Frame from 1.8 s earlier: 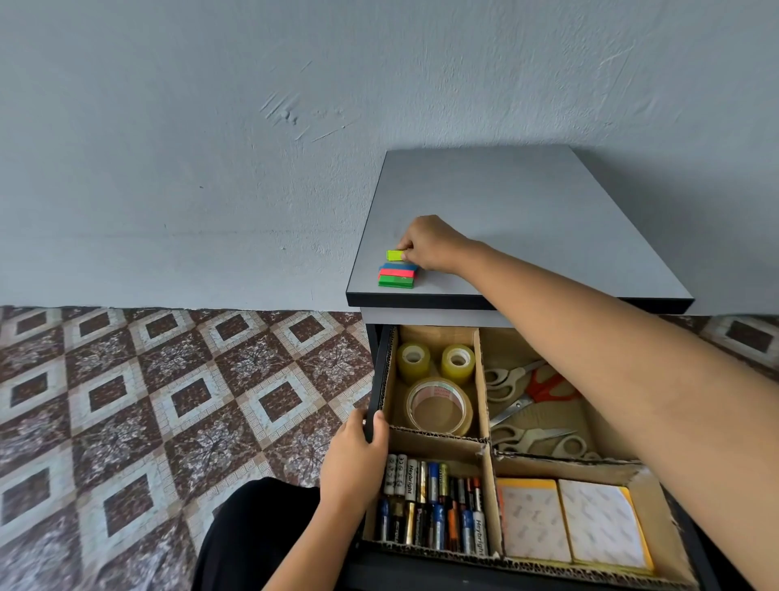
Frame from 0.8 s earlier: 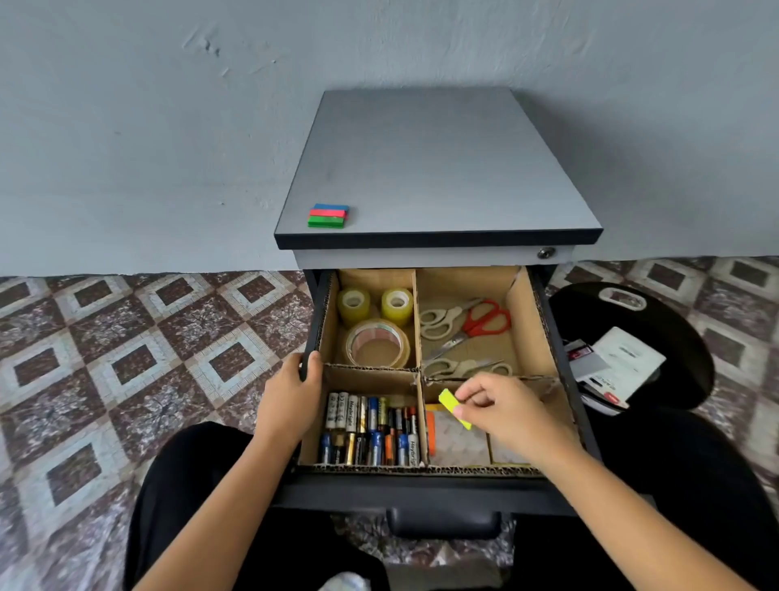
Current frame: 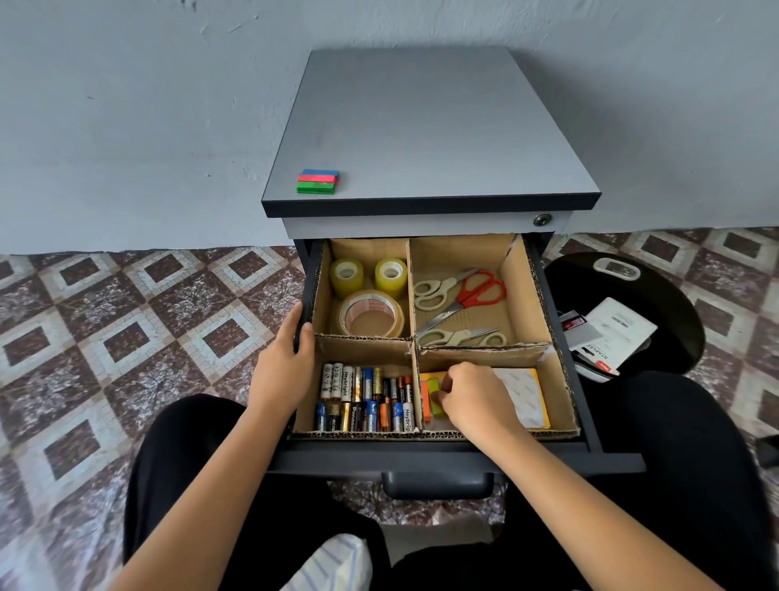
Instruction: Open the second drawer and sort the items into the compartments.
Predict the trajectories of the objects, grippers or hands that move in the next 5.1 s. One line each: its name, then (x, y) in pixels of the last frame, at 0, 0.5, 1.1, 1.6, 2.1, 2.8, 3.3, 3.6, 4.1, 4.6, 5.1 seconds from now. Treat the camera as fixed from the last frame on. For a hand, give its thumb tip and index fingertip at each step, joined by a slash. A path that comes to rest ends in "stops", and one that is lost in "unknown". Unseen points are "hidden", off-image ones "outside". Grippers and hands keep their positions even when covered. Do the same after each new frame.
green sticky flag pad: (315, 188) (315, 188) (315, 188) (315, 188) (315, 188) (316, 195) (319, 196) (370, 198) (457, 401) (446, 399) (445, 400)
right hand: (443, 388)/(445, 390) (440, 386)/(442, 384) (429, 364)/(427, 365) (336, 165)/(330, 165) (307, 185)/(310, 180) (317, 197)/(310, 179) (330, 200)/(326, 194) (370, 194)/(367, 183) (458, 395)/(467, 396) (454, 390)/(456, 388) (454, 388)/(450, 396)

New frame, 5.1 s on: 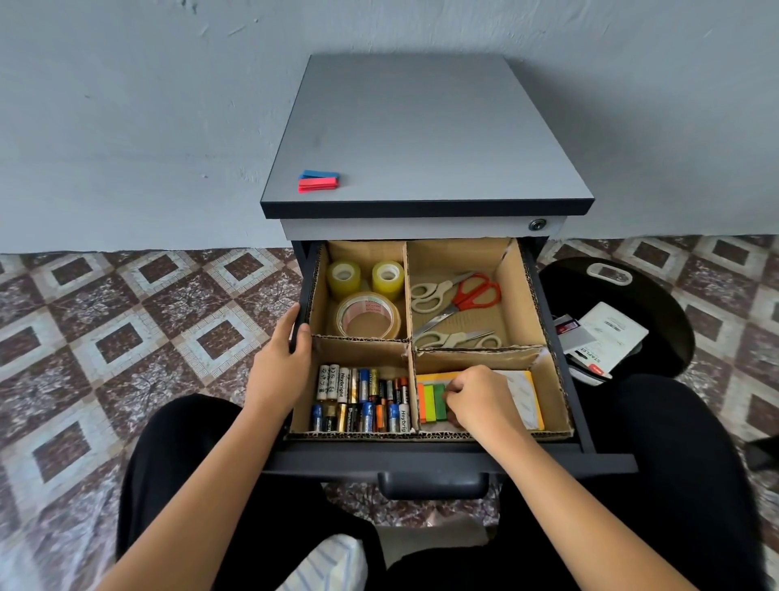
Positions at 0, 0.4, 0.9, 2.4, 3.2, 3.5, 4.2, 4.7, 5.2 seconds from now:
pink sticky flag pad: (318, 184) (318, 184) (314, 186) (409, 281) (457, 400) (452, 402) stops
right hand: (450, 390)/(446, 398) (439, 329)/(436, 342) (323, 183)/(317, 168) (410, 287)/(406, 279) (453, 385)/(460, 418) (463, 398)/(461, 416) (463, 393)/(451, 390) (463, 391)/(455, 394) (405, 259)/(400, 256)

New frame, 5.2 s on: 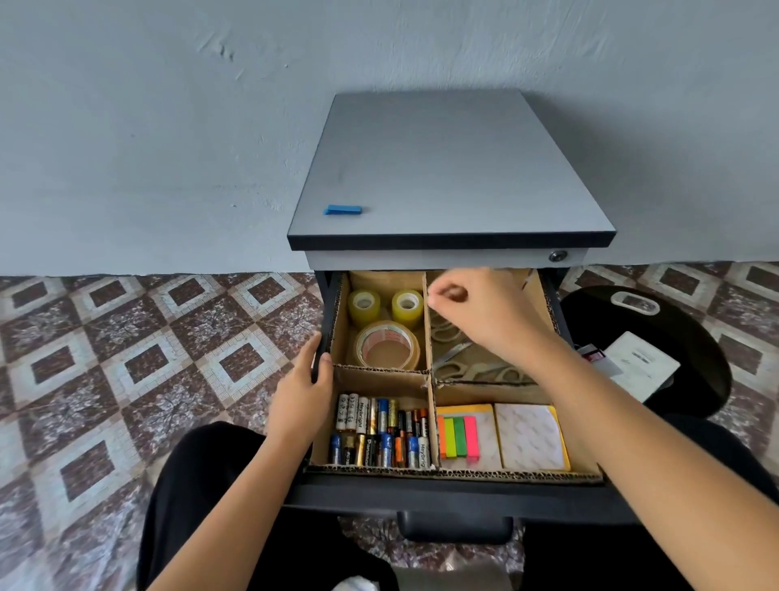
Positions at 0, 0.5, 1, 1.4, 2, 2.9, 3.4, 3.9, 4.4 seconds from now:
blue sticky flag pad: (343, 210) (340, 211) (335, 215) (333, 220) (462, 366) (486, 438) stops
right hand: (427, 295)/(422, 292) (346, 205)/(352, 216) (344, 204)/(342, 205) (344, 215)/(340, 212) (465, 368)/(460, 363) (488, 432)/(494, 448) (485, 424)/(489, 430) (476, 456)/(473, 406) (471, 451)/(469, 398)

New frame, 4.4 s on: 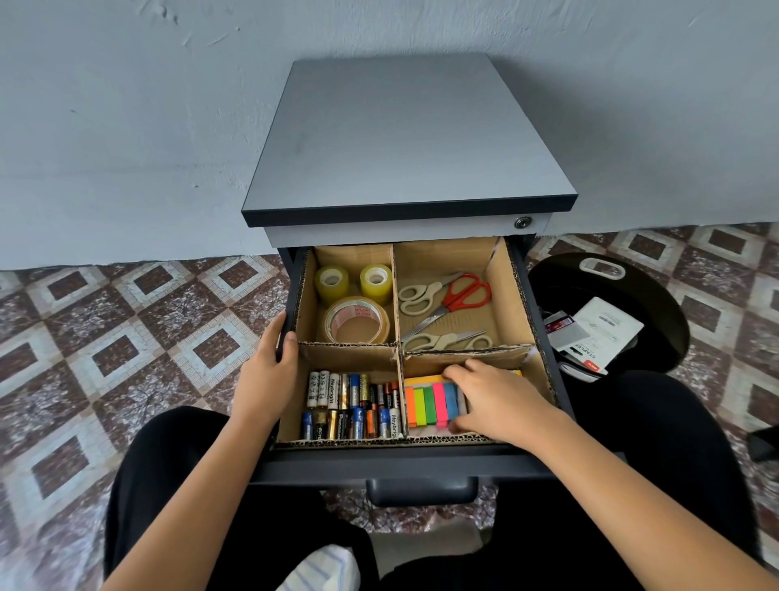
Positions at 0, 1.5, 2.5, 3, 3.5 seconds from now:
gray top drawer with cardboard dividers: (400, 353) (402, 354) (407, 268) (407, 276) (407, 276)
left hand: (294, 331)/(285, 308) (350, 475)/(370, 417) (360, 258)/(286, 264) (371, 314)/(318, 326) (390, 311)/(340, 315)
right hand: (440, 416)/(437, 366) (481, 466)/(450, 411) (450, 253)/(514, 254) (435, 311)/(478, 309) (421, 319)/(462, 305)

